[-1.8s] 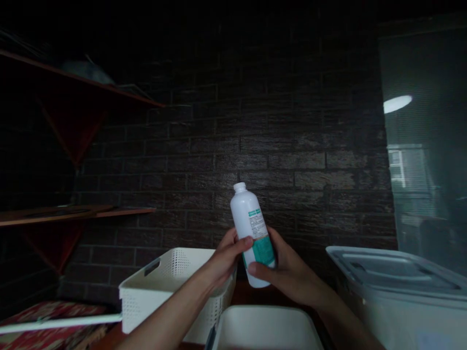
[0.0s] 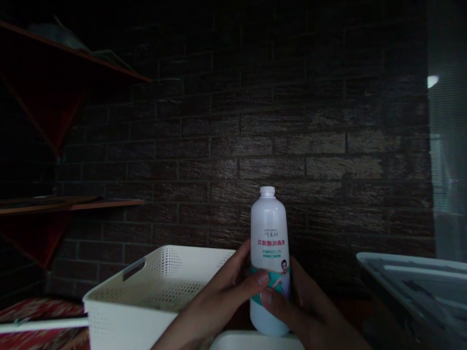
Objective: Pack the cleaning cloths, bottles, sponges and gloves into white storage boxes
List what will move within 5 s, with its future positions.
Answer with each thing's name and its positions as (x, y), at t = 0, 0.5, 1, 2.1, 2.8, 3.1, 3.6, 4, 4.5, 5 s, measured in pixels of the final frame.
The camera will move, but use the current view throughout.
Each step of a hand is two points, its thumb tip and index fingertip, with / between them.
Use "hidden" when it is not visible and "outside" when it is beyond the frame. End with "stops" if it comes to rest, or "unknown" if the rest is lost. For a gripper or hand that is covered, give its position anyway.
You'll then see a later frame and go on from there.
left hand: (267, 272)/(267, 239) (263, 268)/(262, 239) (262, 263)/(258, 238) (264, 263)/(260, 239) (267, 266)/(268, 238) (269, 266)/(270, 237) (269, 268)/(270, 239) (261, 265)/(268, 242) (260, 264)/(267, 247) (272, 272)/(269, 246)
right hand: (267, 292)/(260, 259) (272, 287)/(262, 258) outside/(259, 252) (266, 295)/(259, 259) (267, 294)/(261, 261) (268, 293)/(260, 263) (268, 294)/(261, 263) (267, 293)/(260, 262) (263, 298)/(259, 261) (259, 305)/(257, 261)

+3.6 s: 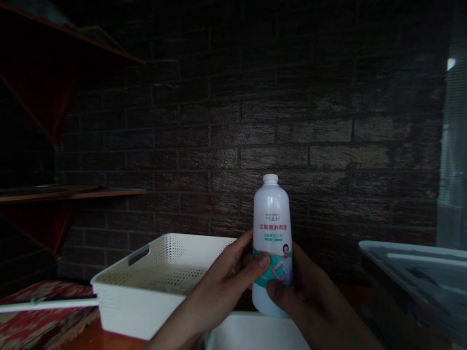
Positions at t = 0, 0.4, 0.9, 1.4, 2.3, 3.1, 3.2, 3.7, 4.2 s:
white disinfectant bottle with teal label: (272, 247) (271, 248) (269, 248) (266, 249) (260, 248) (250, 251) (249, 251) (246, 257) (247, 258)
left hand: (271, 255)/(272, 227) (263, 252)/(269, 230) (262, 251)/(268, 234) (274, 259)/(271, 234) (273, 262)/(261, 230) (263, 253)/(251, 227) (260, 251)/(250, 227) (252, 236)/(246, 227) (251, 233)/(247, 226)
right hand: (270, 280)/(263, 250) (269, 278)/(262, 249) (265, 283)/(261, 248) (261, 290)/(259, 248) (255, 304)/(255, 254) (254, 303)/(264, 240) (255, 305)/(259, 243) (245, 325)/(239, 274) (246, 327)/(242, 274)

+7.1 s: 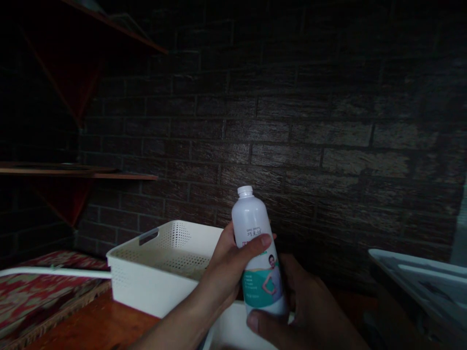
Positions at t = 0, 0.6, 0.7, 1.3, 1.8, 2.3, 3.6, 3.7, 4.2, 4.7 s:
white disinfectant bottle with teal label: (258, 258) (258, 262) (259, 263) (259, 269) (258, 265) (263, 264) (287, 292) (287, 293) (273, 270) (270, 280)
left hand: (270, 235)/(259, 221) (267, 232)/(263, 219) (267, 232)/(262, 219) (264, 236)/(263, 220) (266, 236)/(259, 221) (274, 252)/(265, 220) (305, 347)/(309, 265) (305, 347)/(310, 266) (295, 307)/(280, 233) (269, 231)/(270, 219)
right hand: (257, 323)/(258, 271) (257, 331)/(252, 266) (254, 331)/(253, 271) (251, 324)/(249, 270) (248, 324)/(250, 265) (259, 317)/(256, 260) (282, 281)/(274, 255) (282, 278)/(274, 255) (269, 320)/(260, 253) (263, 308)/(259, 263)

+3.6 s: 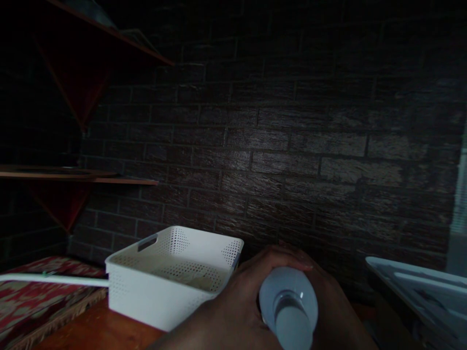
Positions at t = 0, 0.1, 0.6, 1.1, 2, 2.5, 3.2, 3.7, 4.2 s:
white disinfectant bottle with teal label: (287, 299) (288, 300) (274, 277) (271, 287) (286, 266) (290, 277) outside outside outside
left hand: outside/(308, 272) outside/(310, 272) (296, 313)/(280, 240) (270, 238)/(271, 227) (277, 243)/(284, 236) outside/(292, 272) outside/(275, 332) outside/(276, 348) outside
right hand: (282, 288)/(274, 262) (282, 285)/(274, 262) (271, 327)/(261, 260) (265, 314)/(260, 270) (296, 250)/(276, 251) (281, 291)/(274, 268) outside/(291, 310) outside outside

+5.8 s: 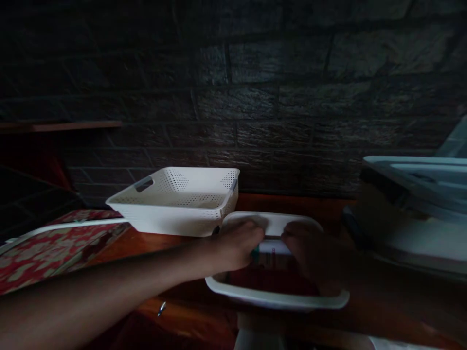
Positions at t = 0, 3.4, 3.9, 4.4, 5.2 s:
white trigger spray head with tube: hidden hidden (203, 198) (236, 142) (275, 120)
left hand: (249, 260)/(260, 248) (184, 207)/(182, 206) unknown
right hand: (294, 256)/(283, 252) (200, 208)/(206, 207) (197, 194)/(203, 193) (233, 128)/(238, 132) (302, 107)/(284, 98)

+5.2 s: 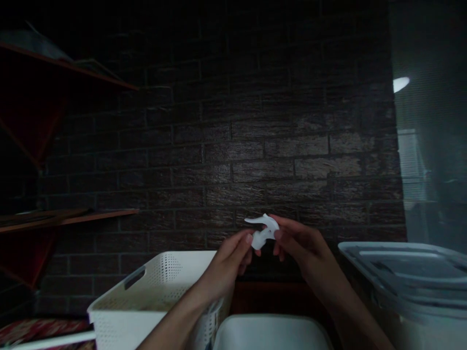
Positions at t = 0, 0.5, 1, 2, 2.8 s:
white trigger spray head with tube: (264, 230) (273, 240) (271, 255) (260, 256) (264, 261)
left hand: (252, 235)/(262, 242) (265, 251)/(274, 241) (271, 270)/(264, 254) (272, 282)/(249, 265) (270, 278)/(273, 260)
right hand: (277, 230)/(267, 218) (288, 237)/(278, 224) (285, 244)/(277, 231) (273, 276)/(269, 236) (269, 276)/(262, 259)

